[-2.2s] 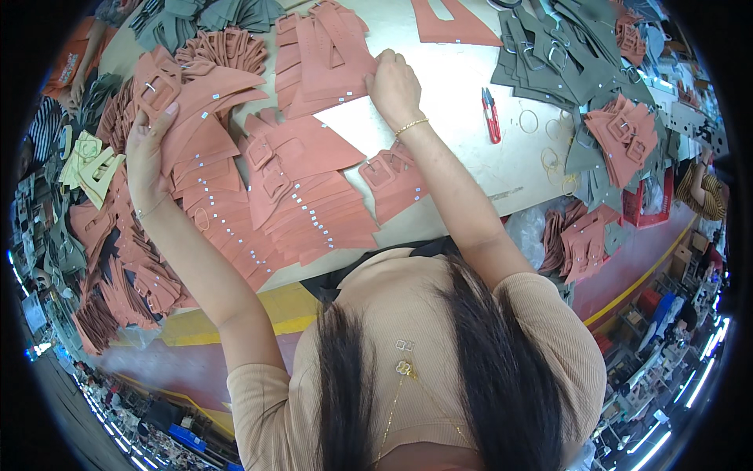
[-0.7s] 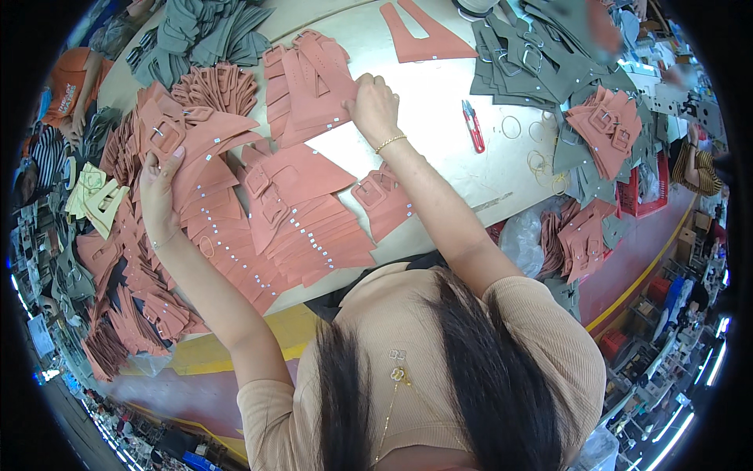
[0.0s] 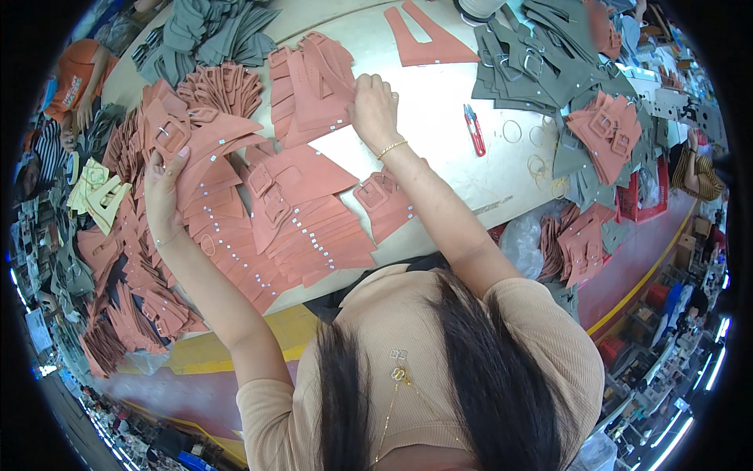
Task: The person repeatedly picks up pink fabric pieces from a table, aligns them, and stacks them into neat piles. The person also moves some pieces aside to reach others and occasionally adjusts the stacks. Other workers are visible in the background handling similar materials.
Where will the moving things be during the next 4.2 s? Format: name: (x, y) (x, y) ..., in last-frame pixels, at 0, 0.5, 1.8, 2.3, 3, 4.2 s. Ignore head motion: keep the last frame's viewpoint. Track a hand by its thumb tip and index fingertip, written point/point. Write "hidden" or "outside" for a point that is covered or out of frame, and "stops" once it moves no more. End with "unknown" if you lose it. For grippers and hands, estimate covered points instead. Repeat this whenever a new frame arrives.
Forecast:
bunch of pink buckled fabric pieces: (194, 135) (191, 134) (188, 136) (306, 103) (367, 78) (374, 69)
pink slotted fabric piece: (324, 98) (438, 126) (446, 139) stops
pink fabric piece with long straps: hidden (326, 99) (330, 104) (369, 91) (387, 70) (404, 81)
left hand: (184, 149)/(175, 133) (182, 147)/(173, 131) (171, 159)/(159, 140) (307, 117)/(294, 99) (366, 102)/(350, 92) (374, 84)/(358, 74)
right hand: (349, 104)/(359, 88) (456, 109)/(467, 89) (351, 109)/(366, 91) (392, 83)/(397, 77) (396, 74)/(397, 65) (423, 110)/(430, 66)

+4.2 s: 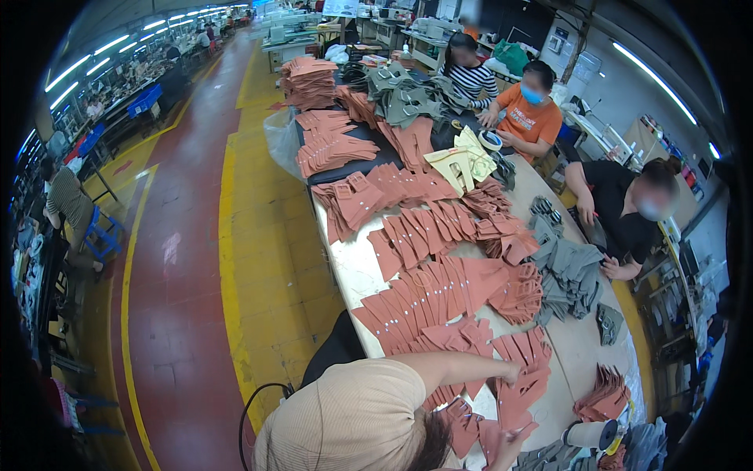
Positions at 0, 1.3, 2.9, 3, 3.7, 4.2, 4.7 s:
bunch of pink buckled fabric pieces: (521, 389) (503, 385) (563, 451) outside outside outside outside
small stack of pink buckled pieces: (462, 426) (457, 429) (536, 463) outside hidden hidden hidden
pink fabric piece with long straps: (518, 410) (504, 403) hidden hidden hidden hidden hidden
left hand: (512, 391)/(515, 379) (500, 377)/(500, 370) (542, 450)/(563, 442) outside/(560, 465) (537, 411)/(538, 403) (483, 428)/(496, 410) (487, 429)/(493, 424)
right hand: (503, 426)/(533, 422) (448, 445)/(454, 449) outside/(537, 459) outside outside outside outside

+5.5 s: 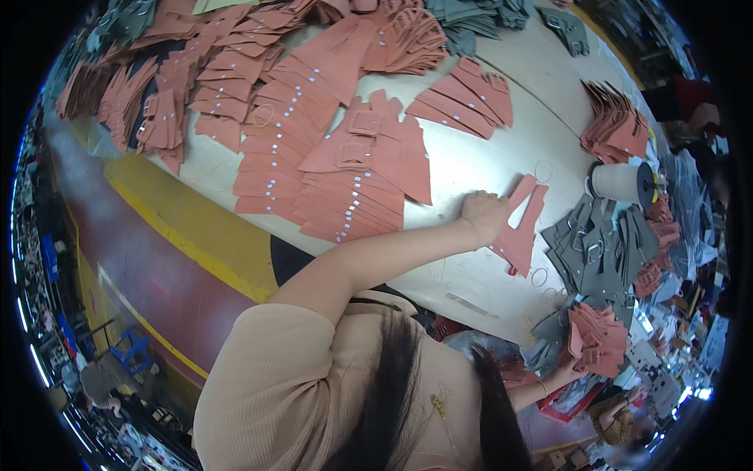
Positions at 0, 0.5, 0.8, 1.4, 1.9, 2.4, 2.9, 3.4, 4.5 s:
bunch of pink buckled fabric pieces: (597, 339) (594, 341) (593, 341) (592, 341) (593, 342) (594, 340) (595, 341) (591, 341) (581, 341)
pink slotted fabric piece: (516, 235) (515, 235) (515, 236) (560, 167) (538, 172) (491, 62) (340, 44) (348, 36) hidden
pink slotted fabric piece: (516, 233) (515, 233) (515, 234) (556, 166) (535, 171) (482, 68) (343, 45) (346, 35) hidden
left hand: (492, 218)/(495, 209) (490, 216)/(492, 210) (489, 218)/(492, 209) (541, 153)/(541, 148) (519, 155)/(519, 150) (422, 35)/(428, 12) (318, 47)/(320, 39) (301, 39)/(294, 29) (603, 310)/(583, 313)

